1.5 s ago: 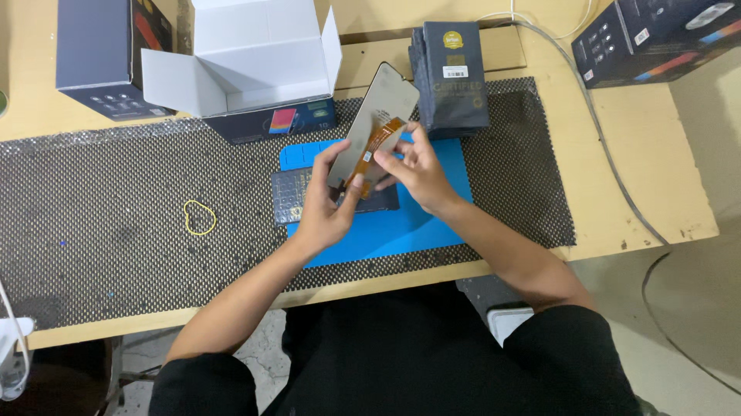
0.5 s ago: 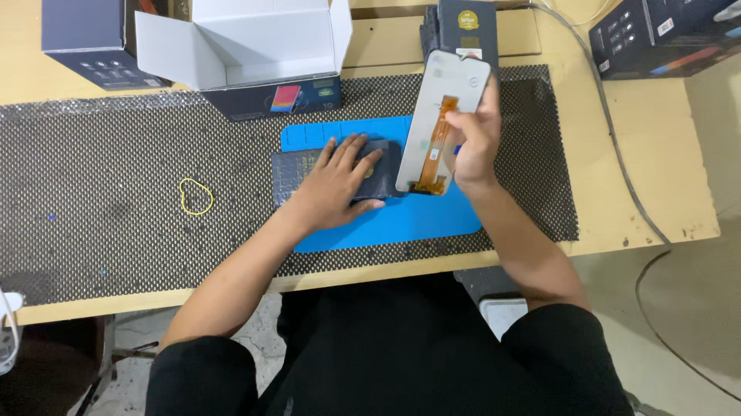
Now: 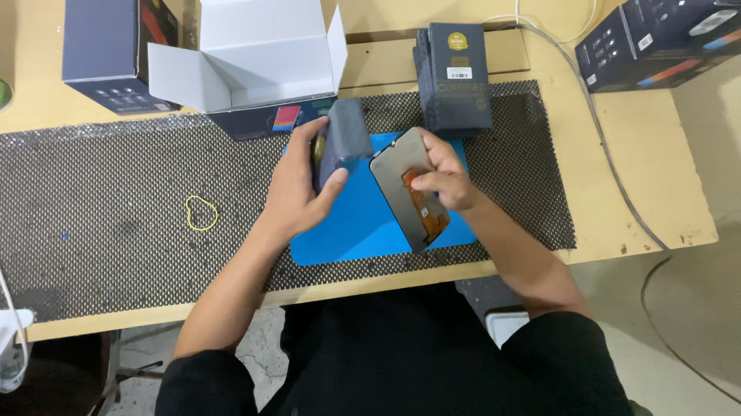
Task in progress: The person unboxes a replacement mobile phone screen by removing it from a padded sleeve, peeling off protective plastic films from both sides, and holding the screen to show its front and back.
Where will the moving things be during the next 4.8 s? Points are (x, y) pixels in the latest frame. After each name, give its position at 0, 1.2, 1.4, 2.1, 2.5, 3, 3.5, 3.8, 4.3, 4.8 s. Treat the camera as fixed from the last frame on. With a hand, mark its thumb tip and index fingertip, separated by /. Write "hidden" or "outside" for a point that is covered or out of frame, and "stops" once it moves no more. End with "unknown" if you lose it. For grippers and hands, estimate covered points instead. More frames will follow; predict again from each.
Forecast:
phone screen with folded orange flex cable: (410, 188) (447, 108) (413, 131) (399, 144) (369, 152) hidden hidden hidden hidden hidden
dark navy padded sleeve: (340, 143) (360, 222) (357, 218) (351, 220) (350, 207) (358, 196) (351, 203) (350, 202) (352, 202) (361, 152)
left hand: (347, 177)/(329, 124) (363, 179)/(403, 193) (353, 174)/(403, 186) (353, 168)/(401, 196) (335, 163)/(385, 176) (333, 158)/(343, 134) (327, 165)/(330, 147) (316, 153)/(330, 145) (345, 160)/(343, 142) (344, 168)/(345, 150)
right hand: (415, 193)/(401, 157) (467, 115)/(529, 80) (433, 136)/(468, 92) (419, 143)/(433, 105) (383, 182)/(378, 150) (379, 168)/(399, 104) (383, 167)/(371, 157) (386, 174)/(370, 159) (380, 170)/(371, 167) (402, 141)/(395, 128)

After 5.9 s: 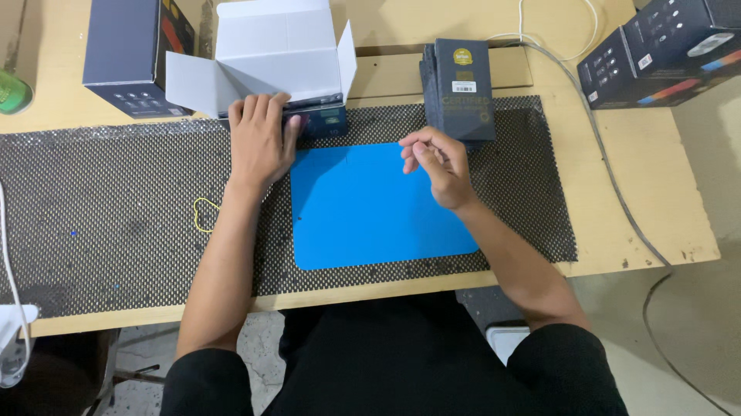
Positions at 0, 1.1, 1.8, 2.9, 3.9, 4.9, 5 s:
closed dark navy product box: (137, 53) (137, 53) (135, 53) (129, 176) stops
dark navy padded sleeve: (464, 89) (464, 89) (464, 89) (462, 92) (366, 188) (350, 166) (348, 167)
left hand: (293, 121)/(290, 104) (295, 131)/(275, 101) (181, 107)/(124, 83) (180, 229)/(101, 235) (400, 233)/(328, 155) (371, 192)/(353, 134) (371, 192)/(352, 134)
right hand: (419, 150)/(403, 150) (468, 105)/(491, 88) (468, 107)/(494, 90) (467, 108)/(492, 90) (357, 218)/(372, 205) (393, 163)/(392, 141) (392, 163)/(390, 141)

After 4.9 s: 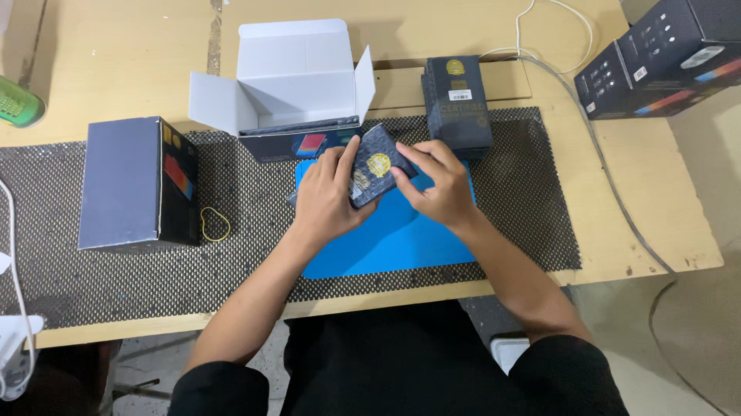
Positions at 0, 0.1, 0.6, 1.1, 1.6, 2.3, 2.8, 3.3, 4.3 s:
dark navy padded sleeve: (357, 176) (354, 177) (359, 185) (365, 195) (365, 190) (370, 187) (371, 186) (359, 185) (355, 181)
left hand: (376, 201)/(359, 144) (375, 201)/(358, 144) (375, 214)/(376, 153) (377, 223)/(391, 166) (372, 216)/(390, 167) (377, 215)/(391, 161) (376, 215)/(391, 162) (369, 212)/(384, 166) (366, 200)/(371, 159)
right hand: (398, 173)/(397, 151) (397, 172)/(395, 151) (402, 175)/(395, 154) (420, 167)/(400, 170) (415, 161)/(411, 166) (426, 144)/(422, 151) (433, 142)/(428, 152) (429, 148)/(416, 150) (413, 168)/(396, 145)

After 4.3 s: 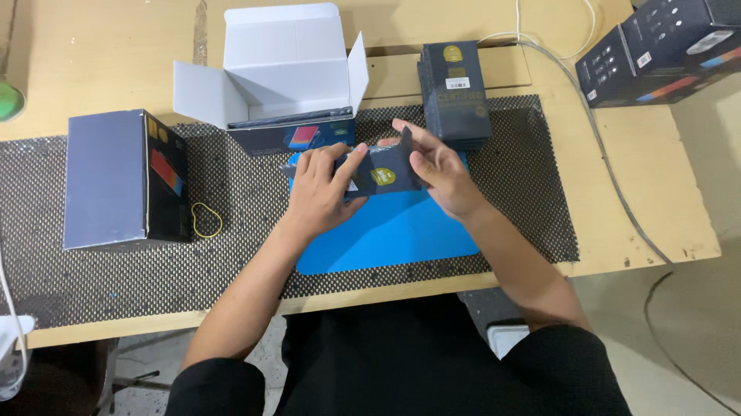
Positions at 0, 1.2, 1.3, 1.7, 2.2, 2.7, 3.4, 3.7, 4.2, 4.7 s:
dark navy padded sleeve: (351, 173) (333, 162) (311, 145) (336, 161) (351, 178) (355, 176) (348, 171) (347, 181) (329, 186) (329, 186)
phone screen with blue tab and dangling orange flex cable: hidden hidden hidden hidden hidden hidden (489, 102) (464, 128) (401, 176) (352, 127)
left hand: (362, 192)/(367, 151) (324, 177)/(344, 156) (307, 163)/(321, 138) (361, 191)/(325, 126) (373, 211)/(372, 153) (367, 204)/(377, 154) (373, 213)/(362, 145) (369, 220)/(367, 162) (385, 205)/(400, 187) (349, 171)/(350, 145)
right hand: (410, 160)/(393, 136) (404, 170)/(402, 179) (420, 161)/(427, 166) (407, 164)/(397, 150) (406, 177)/(402, 172) (399, 182)/(406, 183) (565, 91)/(547, 96) (525, 94)/(514, 107) (435, 138)/(424, 137) (385, 189)/(378, 168)

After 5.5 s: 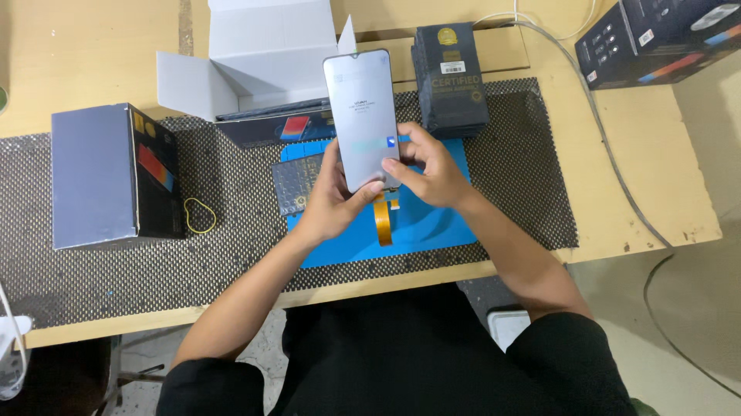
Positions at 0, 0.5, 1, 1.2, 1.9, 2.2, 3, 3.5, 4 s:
phone screen with blue tab and dangling orange flex cable: (362, 121) (382, 104) (379, 108) (375, 110) (377, 111) (382, 109) (377, 113) (375, 115) (450, 64)
left hand: (382, 190)/(357, 136) (389, 189)/(388, 205) (377, 195)/(386, 201) (386, 198)/(390, 195) (388, 201)/(385, 187) (389, 197)/(388, 183) (389, 197)/(391, 202) (388, 203)/(391, 201) (389, 196)/(398, 185)
right hand: (386, 167)/(381, 143) (394, 148)/(393, 125) (397, 153)/(392, 129) (392, 158)/(388, 130) (390, 162)/(386, 136) (391, 161)/(391, 137) (388, 164)/(388, 139) (386, 163)/(386, 138) (447, 110)/(450, 90)

